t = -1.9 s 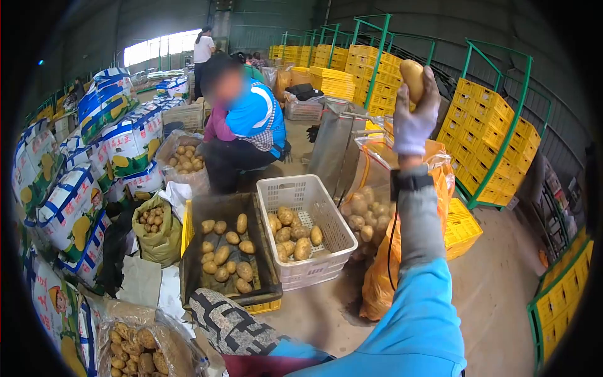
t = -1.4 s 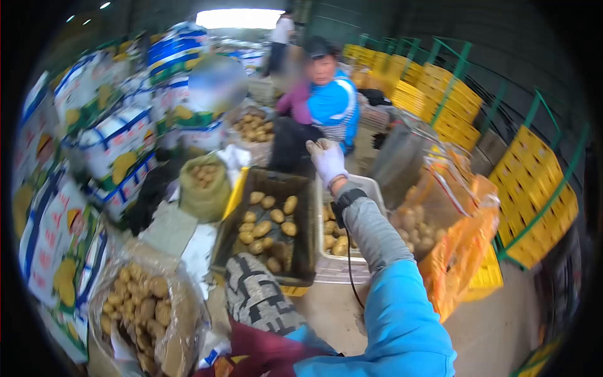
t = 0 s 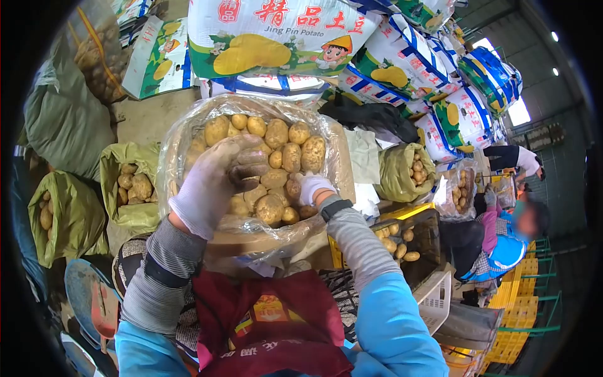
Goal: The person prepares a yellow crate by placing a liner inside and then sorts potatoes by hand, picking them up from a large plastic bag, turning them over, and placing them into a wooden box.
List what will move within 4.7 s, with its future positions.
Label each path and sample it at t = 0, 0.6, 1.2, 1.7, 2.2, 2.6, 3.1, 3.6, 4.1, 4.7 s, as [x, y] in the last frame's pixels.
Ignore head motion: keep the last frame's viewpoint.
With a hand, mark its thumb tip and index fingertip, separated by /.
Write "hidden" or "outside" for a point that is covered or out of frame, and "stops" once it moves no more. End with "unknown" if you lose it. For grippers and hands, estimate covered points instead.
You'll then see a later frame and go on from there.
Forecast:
large oval potato: [295, 188] [303, 181] [288, 176] [298, 178] [299, 173] [307, 174] [313, 183] [299, 176] [279, 162] [277, 165]
left hand: [240, 144]/[258, 141] [285, 171]/[284, 149] [316, 213]/[305, 171] [315, 203]/[300, 164] [309, 183]/[287, 153] [300, 182]/[288, 150] [306, 203]/[310, 158] [293, 194]/[297, 155] [292, 203]/[299, 162] [297, 206]/[296, 168]
right hand: [302, 193]/[297, 174] [326, 167]/[301, 158] [296, 178]/[306, 159] [325, 181]/[310, 159] [339, 185]/[317, 156] [313, 191]/[345, 167] [314, 191]/[357, 166] [373, 187]/[353, 166] [389, 121]/[395, 124] [330, 158]/[347, 133]

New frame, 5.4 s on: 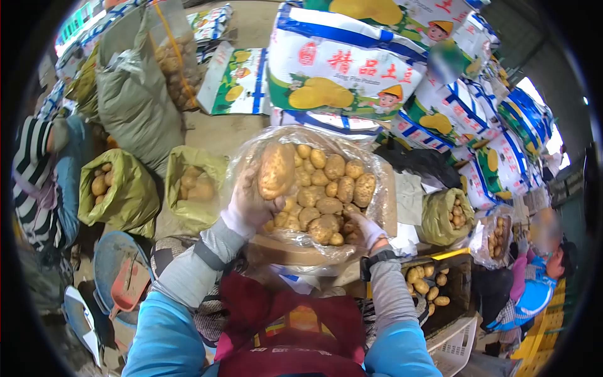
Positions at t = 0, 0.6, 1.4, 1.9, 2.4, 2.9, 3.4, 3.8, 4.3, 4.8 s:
large oval potato: [276, 170] [307, 188] [430, 367] hidden hidden hidden hidden hidden hidden hidden
muddy oblong potato: hidden hidden hidden [365, 216] [332, 186] [334, 181] [359, 205] [357, 203] [362, 206] [357, 207]
left hand: [258, 167]/[275, 164] [305, 189]/[304, 171] [312, 188]/[322, 177] [294, 161]/[307, 157] [274, 144]/[292, 146] [319, 194]/[324, 179] [343, 222]/[347, 189] [345, 223]/[356, 199] [351, 211]/[353, 184] [343, 207]/[350, 186]
right hand: [351, 211]/[347, 217] [334, 208]/[328, 193] [436, 363]/[438, 361] [426, 233]/[425, 221] [339, 186]/[352, 179] [327, 193]/[343, 161] [361, 223]/[385, 183] [368, 206]/[378, 182] [344, 221]/[368, 189] [341, 221]/[366, 187]

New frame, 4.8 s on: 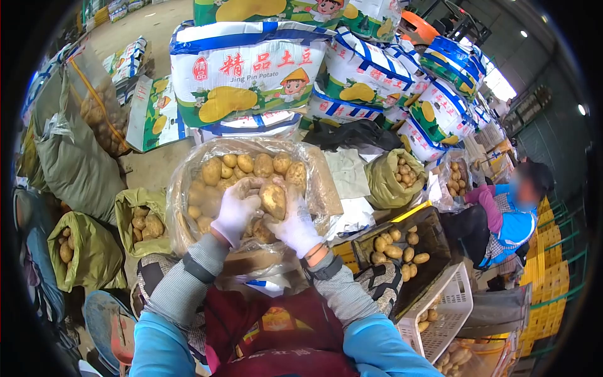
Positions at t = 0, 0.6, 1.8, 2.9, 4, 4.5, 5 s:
muddy oblong potato: [273, 199] [271, 195] [273, 206] [265, 179] [304, 201] [393, 252] hidden
left hand: [262, 202]/[266, 180] [266, 206]/[265, 180] [259, 209]/[270, 191] [240, 184]/[254, 170] [263, 202]/[268, 193] [231, 201]/[226, 198] [232, 205]/[229, 179]
right hand: [267, 216]/[279, 176] [270, 216]/[286, 175] [274, 220]/[291, 170] [304, 198]/[314, 179] [317, 200]/[308, 184] [409, 235]/[404, 232] [252, 230]/[264, 218]

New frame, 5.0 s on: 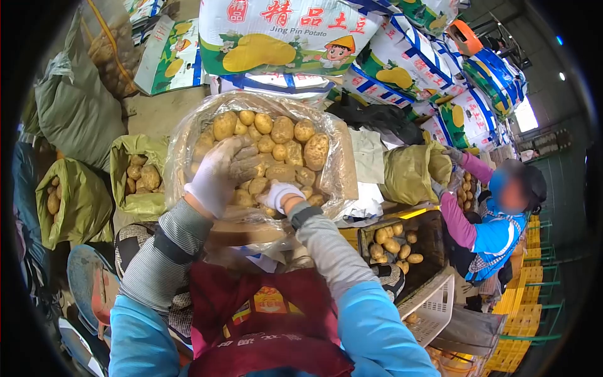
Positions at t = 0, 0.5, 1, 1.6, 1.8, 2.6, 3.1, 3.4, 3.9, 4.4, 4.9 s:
large muddy brown potato: [269, 205] [295, 179] [297, 172] [290, 183] [289, 192] [288, 201] [303, 201] [343, 190] [387, 250] hidden hidden
left hand: [248, 173]/[251, 143] [264, 174]/[270, 160] [304, 196]/[292, 149] [279, 150]/[278, 148] [285, 157]/[284, 154] [283, 148]/[277, 134] [291, 169]/[301, 154] [289, 196]/[302, 187] [271, 162]/[279, 143] [265, 149]/[270, 133] [266, 156]/[271, 137]
right hand: [260, 200]/[275, 188] [308, 189]/[301, 161] [302, 186]/[316, 155] [283, 197]/[304, 158] [301, 176]/[311, 155] [312, 179]/[282, 178] [332, 186]/[304, 174] [363, 187]/[340, 172] [402, 242]/[397, 235] [318, 157]/[312, 160] [328, 156]/[327, 156]

